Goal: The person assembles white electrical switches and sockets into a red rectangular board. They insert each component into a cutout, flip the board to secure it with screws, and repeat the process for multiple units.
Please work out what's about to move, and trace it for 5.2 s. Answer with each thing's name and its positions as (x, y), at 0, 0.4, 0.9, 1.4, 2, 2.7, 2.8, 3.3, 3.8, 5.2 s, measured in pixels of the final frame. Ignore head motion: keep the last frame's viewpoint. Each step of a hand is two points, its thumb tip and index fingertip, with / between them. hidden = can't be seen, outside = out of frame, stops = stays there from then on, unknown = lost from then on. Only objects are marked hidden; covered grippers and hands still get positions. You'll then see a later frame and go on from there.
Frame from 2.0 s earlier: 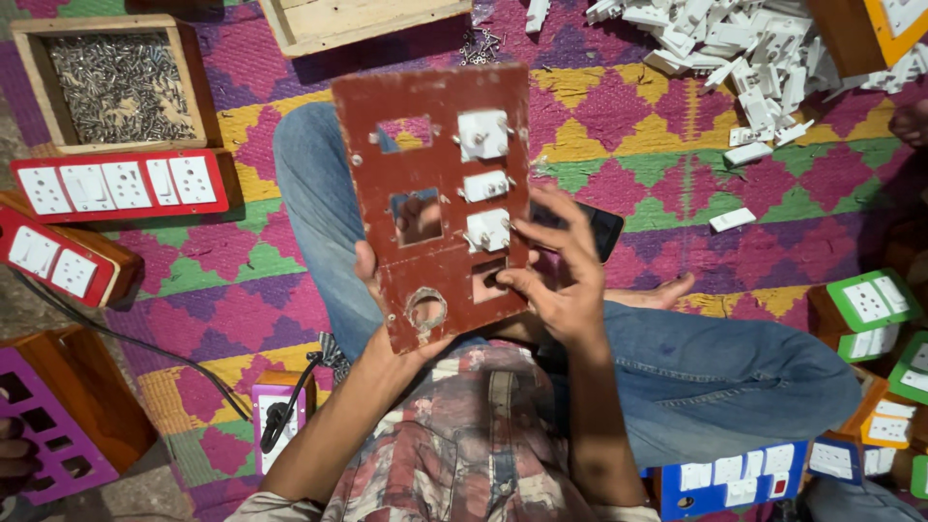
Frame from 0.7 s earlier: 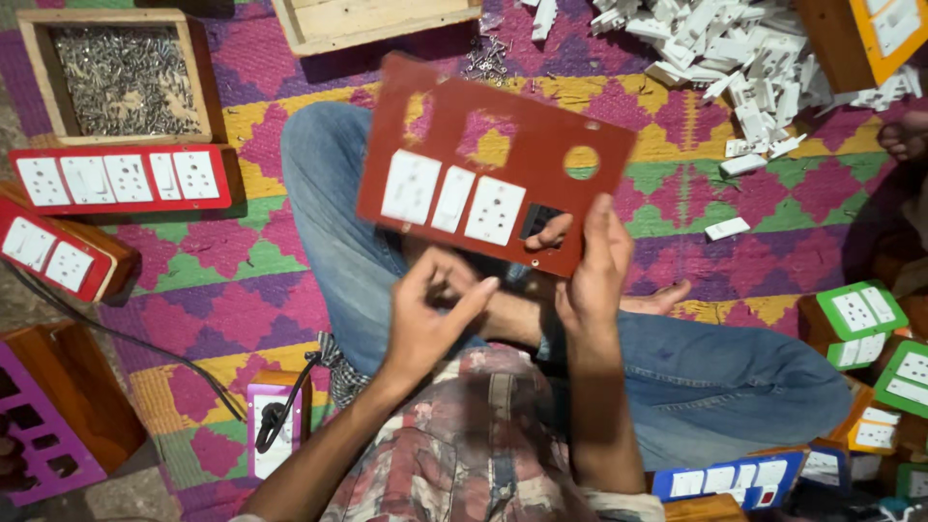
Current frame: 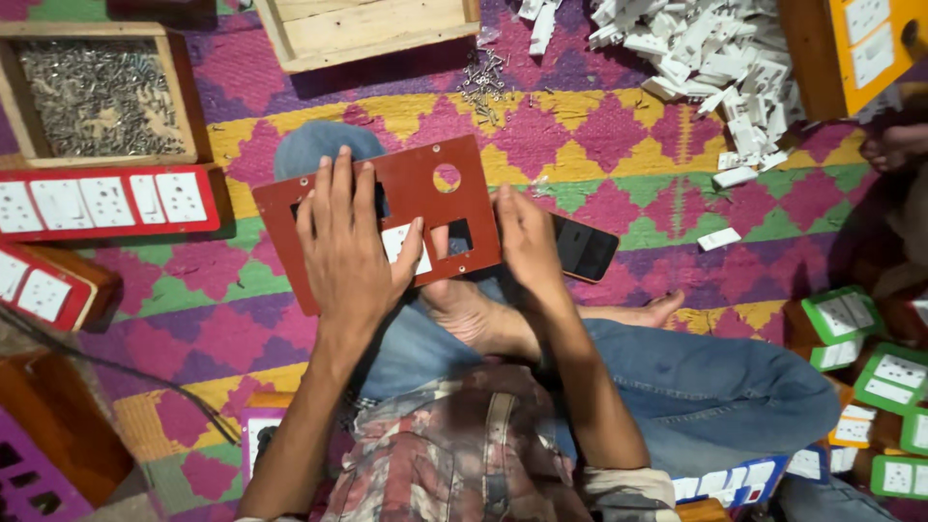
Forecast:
white square socket: hidden hidden hidden (671, 54) (547, 211) (654, 54) stops
white rocker switch: hidden hidden hidden hidden hidden hidden hidden (758, 70) (467, 251) (443, 234)
left hand: (416, 221)/(362, 164) (417, 223)/(360, 163) (419, 219)/(362, 157) (422, 216)/(366, 157) (422, 218)/(366, 161) (431, 217)/(379, 161) (431, 218)/(380, 161) (432, 215)/(381, 156) (401, 218)/(370, 165) (442, 289)/(417, 207)
right hand: (503, 186)/(486, 202) (545, 126)/(550, 124) (630, 57)/(657, 30) (655, 68)/(672, 63) (517, 221)/(554, 201) (664, 135)/(672, 126) (666, 133)/(674, 124) (743, 77)/(768, 57) (484, 250)/(477, 219) (496, 179)/(491, 167)

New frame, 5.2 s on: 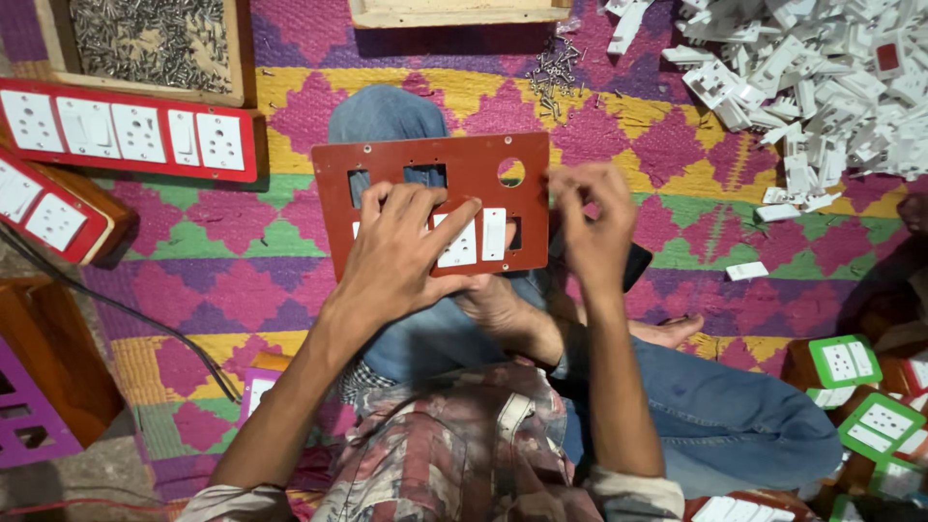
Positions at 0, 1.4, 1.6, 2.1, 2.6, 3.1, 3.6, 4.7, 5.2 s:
red rectangular board with cutouts: (434, 206) (412, 191) (411, 191) (411, 194) (409, 191) stops
white rocker switch: (493, 233) (479, 211) (475, 210) (473, 212) (474, 209) (474, 203) (473, 205) (469, 207) (468, 215)
small metal screw: (551, 180) (495, 212) (480, 199) (464, 202) (463, 193) (467, 186) hidden hidden hidden
left hand: (479, 288)/(472, 201) (467, 255)/(462, 188) (467, 254)/(460, 187) (465, 254)/(459, 190) (463, 253)/(453, 189) (460, 251)/(434, 187) (461, 248)/(437, 188) (448, 264)/(449, 167) (423, 276)/(468, 194)
right hand: (551, 185)/(549, 172) (516, 211)/(508, 199) (497, 211)/(490, 193) (476, 202)/(479, 193) (467, 198)/(481, 187) (467, 192)/(494, 167) (469, 189)/(491, 148) (479, 176)/(487, 132) (509, 174)/(495, 136)

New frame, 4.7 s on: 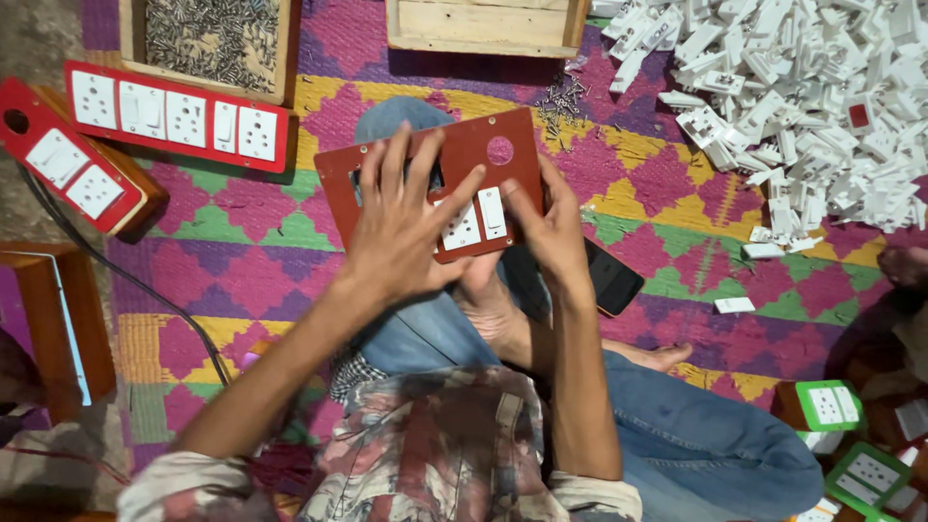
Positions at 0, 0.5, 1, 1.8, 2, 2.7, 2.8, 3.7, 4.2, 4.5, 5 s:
red rectangular board with cutouts: (432, 188) (433, 191) (444, 169) (521, 235) (536, 249) (538, 262) (538, 264) (558, 274) (557, 265) stops
white rocker switch: (492, 213) (490, 220) (441, 121) (530, 192) (551, 211) (561, 229) (561, 230) (583, 234) (570, 221) stops
tiny metal nut: hidden hidden hidden (606, 225) (583, 241) (587, 241) (586, 241) (607, 245) hidden hidden hidden
left hand: (467, 266)/(478, 172) (443, 274)/(494, 199) (395, 229)/(461, 141) (460, 236)/(544, 218) (486, 252)/(530, 217) (496, 273)/(531, 226) (496, 273)/(528, 225) (501, 276)/(546, 243) (497, 270)/(542, 238) stops
right hand: (503, 186)/(513, 148) (531, 185)/(520, 153) (586, 162)/(591, 147) (610, 234)/(616, 232) (587, 254)/(599, 244) (587, 252)/(597, 242) (586, 253)/(597, 243) (582, 260)/(612, 247) (573, 274)/(598, 264) stops

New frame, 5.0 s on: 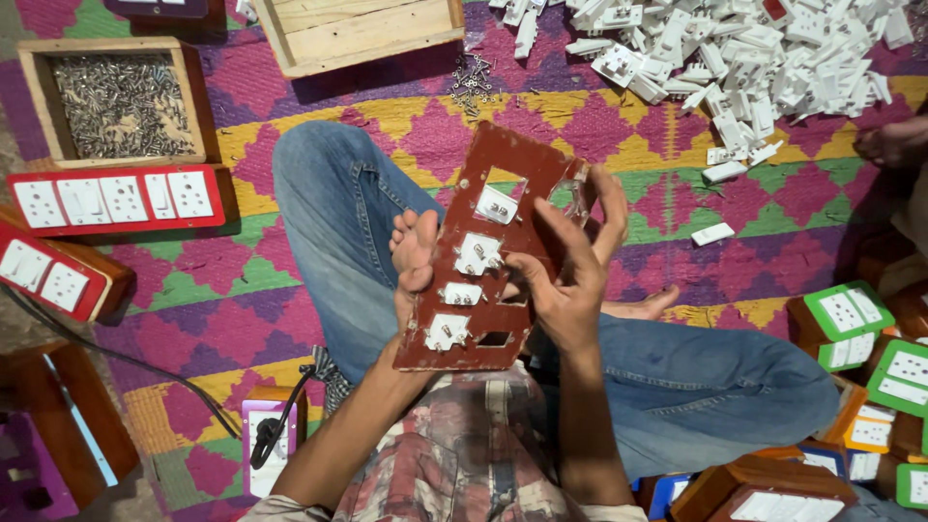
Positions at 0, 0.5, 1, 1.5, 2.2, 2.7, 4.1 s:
red rectangular board with cutouts: (490, 251) (497, 265) (346, 223) (344, 222) (337, 213) (335, 216) (343, 221)
white rocker switch: (497, 204) (505, 223) (375, 195) (378, 187) (370, 188) (368, 188) (363, 186)
left hand: (427, 270)/(478, 224) (429, 282)/(487, 236) (414, 268)/(349, 190) (413, 247)/(369, 172) (410, 228)/(371, 175) (414, 233)/(369, 175) (406, 263)/(378, 182)
right hand: (507, 258)/(529, 235) (508, 251)/(532, 238) (484, 232)/(475, 217) (413, 218)/(413, 184) (478, 128)/(485, 124) (428, 199)/(423, 190) (412, 188)/(420, 169)

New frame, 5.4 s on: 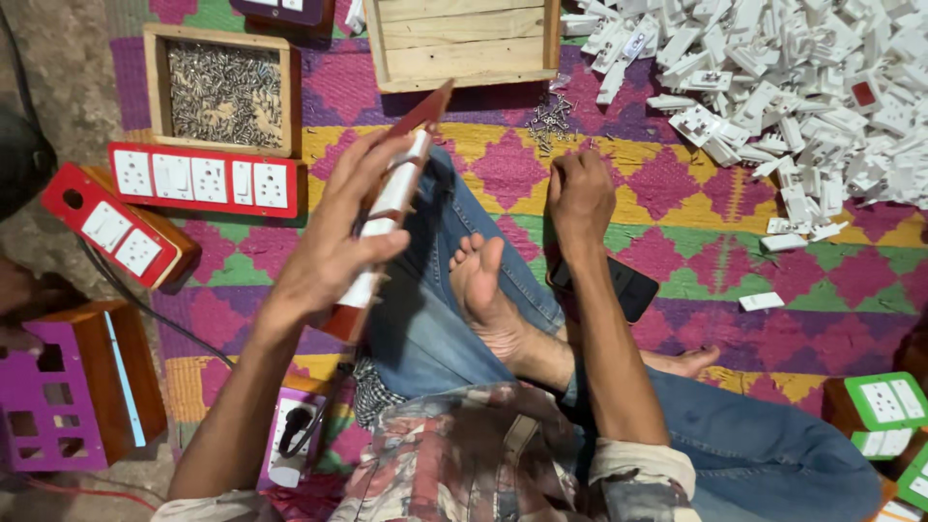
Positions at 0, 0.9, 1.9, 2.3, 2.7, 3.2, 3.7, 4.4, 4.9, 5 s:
red rectangular board with cutouts: (389, 210) (436, 280) (457, 309) (455, 321) (419, 252) (438, 229) (440, 211) (445, 217) (455, 216) (456, 217)
white rocker switch: (418, 146) (493, 234) (513, 271) (522, 279) (496, 277) (495, 280) (492, 269) (496, 280) stops
tiny metal nut: hidden hidden (558, 139) (522, 214) (540, 221) (524, 237) (518, 265) (514, 271) (519, 276) (519, 277)
left hand: (407, 249)/(403, 137) (366, 253)/(430, 225) (422, 272)/(468, 240) (397, 262)/(467, 240) (379, 271)/(478, 253) (411, 333)/(474, 299) (415, 334)/(460, 297) stops
right hand: (555, 167)/(558, 163) (556, 164)/(562, 160) (565, 148)/(563, 134) (535, 210)/(527, 209) (546, 230)/(541, 220) (526, 245)/(526, 235) (519, 276)/(522, 262) (515, 277)/(521, 264) (516, 280)/(528, 269) (517, 279)/(528, 270)

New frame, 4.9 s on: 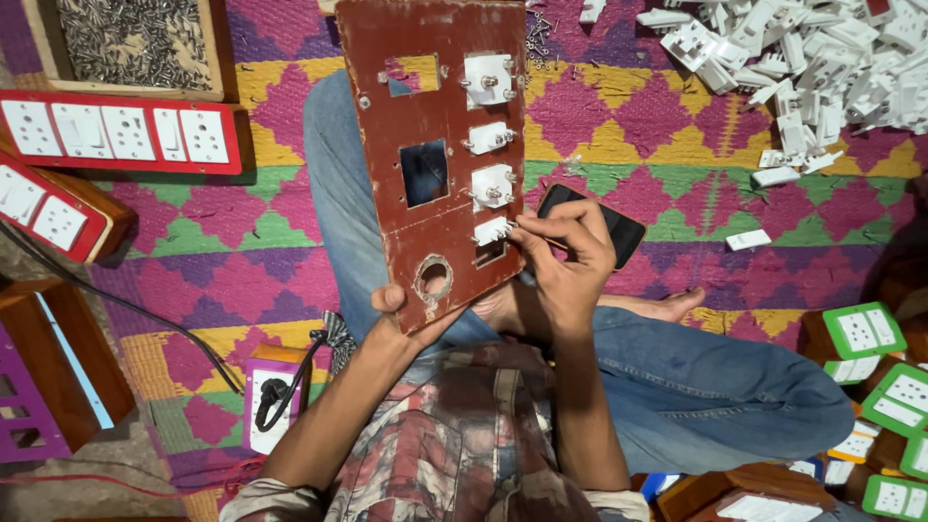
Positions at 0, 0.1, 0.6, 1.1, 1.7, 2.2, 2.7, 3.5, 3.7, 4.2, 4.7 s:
red rectangular board with cutouts: (439, 157) (440, 157) (438, 158) (437, 158) (425, 154) (422, 152) (420, 149) (413, 154) (389, 197) (428, 174) (416, 176)
white rocker switch: (492, 231) (492, 231) (492, 232) (492, 235) (486, 227) (485, 225) (485, 224) (484, 224) (479, 236) (490, 205) (478, 206)
left hand: (399, 294)/(451, 245) (399, 294)/(452, 245) (393, 293)/(450, 243) (392, 293)/(447, 255) (378, 280)/(479, 214) (384, 281)/(459, 230) (395, 280)/(455, 244) (414, 285)/(451, 273) (445, 310)/(471, 302) (462, 230)/(436, 180) (449, 186)/(429, 124)
right hand: (511, 229)/(525, 217) (513, 228)/(525, 218) (517, 230)/(526, 217) (515, 234)/(527, 224) (495, 265)/(521, 237) (490, 274)/(513, 241) (496, 272)/(522, 233) (481, 295)/(519, 252) (479, 287)/(496, 262) (547, 178)/(516, 178) (544, 185)/(529, 178)

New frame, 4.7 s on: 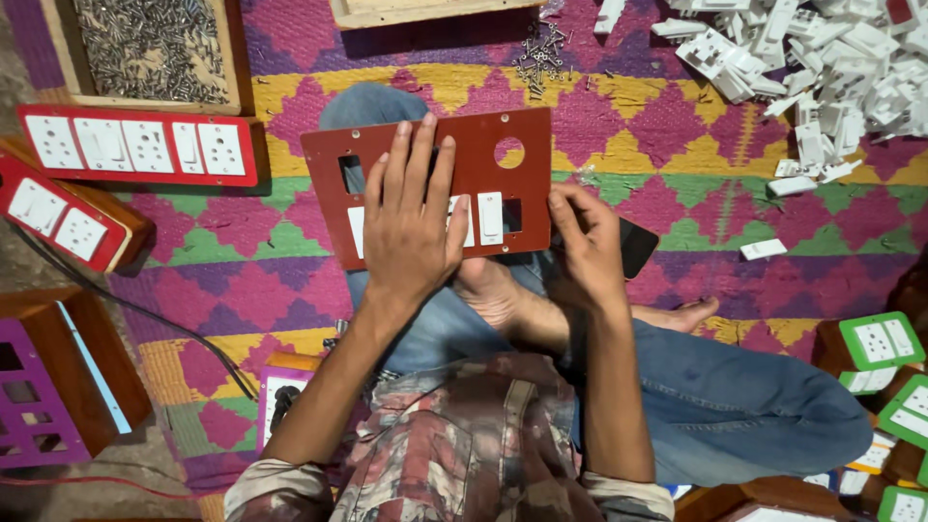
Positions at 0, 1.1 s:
white rocker switch: (609, 15) (634, 1)
right hand: (555, 197)/(540, 190) (613, 35)/(631, 9)

